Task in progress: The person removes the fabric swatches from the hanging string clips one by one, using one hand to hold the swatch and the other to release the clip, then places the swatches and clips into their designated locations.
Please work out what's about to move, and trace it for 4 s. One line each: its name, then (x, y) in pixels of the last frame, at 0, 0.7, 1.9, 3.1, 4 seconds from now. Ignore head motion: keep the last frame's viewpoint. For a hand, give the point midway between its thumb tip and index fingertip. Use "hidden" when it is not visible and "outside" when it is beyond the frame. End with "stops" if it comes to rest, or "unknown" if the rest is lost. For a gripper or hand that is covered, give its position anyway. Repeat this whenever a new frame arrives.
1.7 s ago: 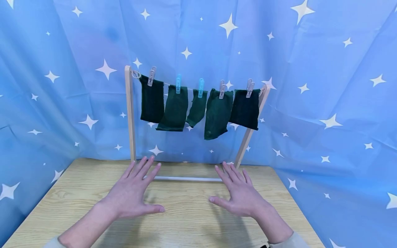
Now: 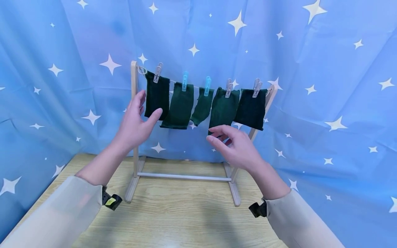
dark green fabric swatch: (158, 96) (160, 95) (155, 102) stops
left hand: (157, 98) (158, 88) (150, 92) (153, 91) (153, 89)
right hand: (214, 136) (200, 119) (171, 74) (158, 75) (166, 73)

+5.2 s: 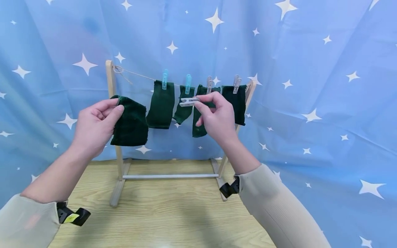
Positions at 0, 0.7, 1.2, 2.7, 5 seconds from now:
dark green fabric swatch: (130, 123) (124, 135) (111, 149) (80, 180) (73, 190)
clear pinkish clothespin: (189, 102) (221, 125) (241, 147) (239, 178) (241, 176)
left hand: (124, 104) (118, 116) (106, 131) (76, 162) (73, 184)
right hand: (201, 100) (233, 126) (250, 147) (248, 177) (249, 178)

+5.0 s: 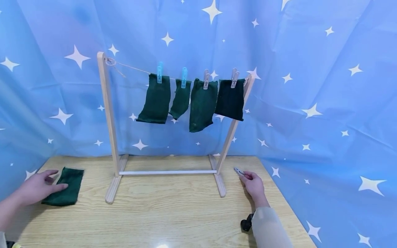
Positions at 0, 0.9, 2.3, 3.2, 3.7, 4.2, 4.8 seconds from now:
dark green fabric swatch: (66, 187) (69, 183) (65, 179) (48, 166) stops
left hand: (68, 181) (71, 188) (71, 184) (68, 173) (82, 164) (99, 162) (128, 143)
right hand: (247, 175) (247, 175) (250, 175) (253, 172) (250, 166) (237, 162) (219, 135)

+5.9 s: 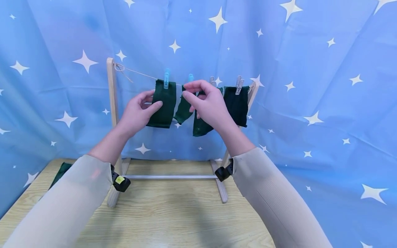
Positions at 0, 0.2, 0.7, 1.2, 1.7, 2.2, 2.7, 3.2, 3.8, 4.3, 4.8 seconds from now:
green rectangular fabric swatch: (163, 105) (163, 105) (161, 107) (160, 109) (158, 111) (158, 111) (155, 123) (142, 143) (104, 173) (88, 178) (99, 182)
turquoise clothespin: (166, 79) (166, 79) (166, 83) (166, 85) (166, 86) (170, 81) (186, 87) (216, 127) (239, 164) (249, 174) (253, 177)
left hand: (164, 97) (165, 96) (164, 97) (164, 98) (162, 100) (161, 102) (160, 106) (149, 124) (114, 153) (95, 162) (101, 169)
right hand: (188, 89) (182, 79) (170, 66) (169, 72) (170, 76) (178, 76) (196, 85) (227, 126) (249, 163) (259, 173) (262, 175)

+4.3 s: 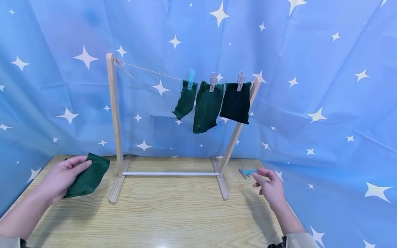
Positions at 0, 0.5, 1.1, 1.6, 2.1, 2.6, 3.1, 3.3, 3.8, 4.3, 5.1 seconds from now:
green rectangular fabric swatch: (89, 176) (101, 179) (101, 182) (101, 184) (101, 181) (101, 180) (101, 180) (99, 181) (100, 183) (100, 184) (100, 191)
turquoise clothespin: (250, 172) (254, 174) (259, 186) (259, 182) (254, 175) stops
left hand: (95, 160) (101, 167) unknown
right hand: (261, 171) (264, 174) (269, 184) (269, 184) (264, 179) (262, 179) (262, 179) (261, 179) (261, 179) (263, 177) (262, 171)

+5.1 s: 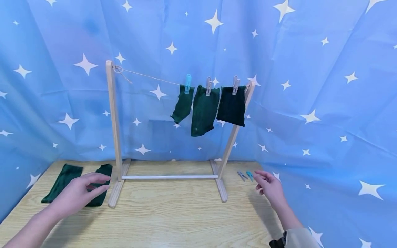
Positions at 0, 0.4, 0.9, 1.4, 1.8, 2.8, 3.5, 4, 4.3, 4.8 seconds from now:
small green fabric swatch: (182, 105) (182, 105) (182, 105) (182, 105) (182, 105) (182, 110) (182, 112) (182, 110) (182, 111) (179, 118)
turquoise clothespin: (188, 84) (188, 84) (188, 84) (188, 84) (188, 84) (186, 88) (187, 92) (188, 89) (191, 86) (201, 90)
left hand: (116, 184) (130, 178) (153, 157) (171, 116) (181, 98) (189, 102) (189, 102) (190, 101) (190, 100) (187, 104)
right hand: (259, 173) (252, 170) (237, 143) (218, 113) (209, 98) (192, 81) (191, 81) (196, 81) (199, 79) (212, 86)

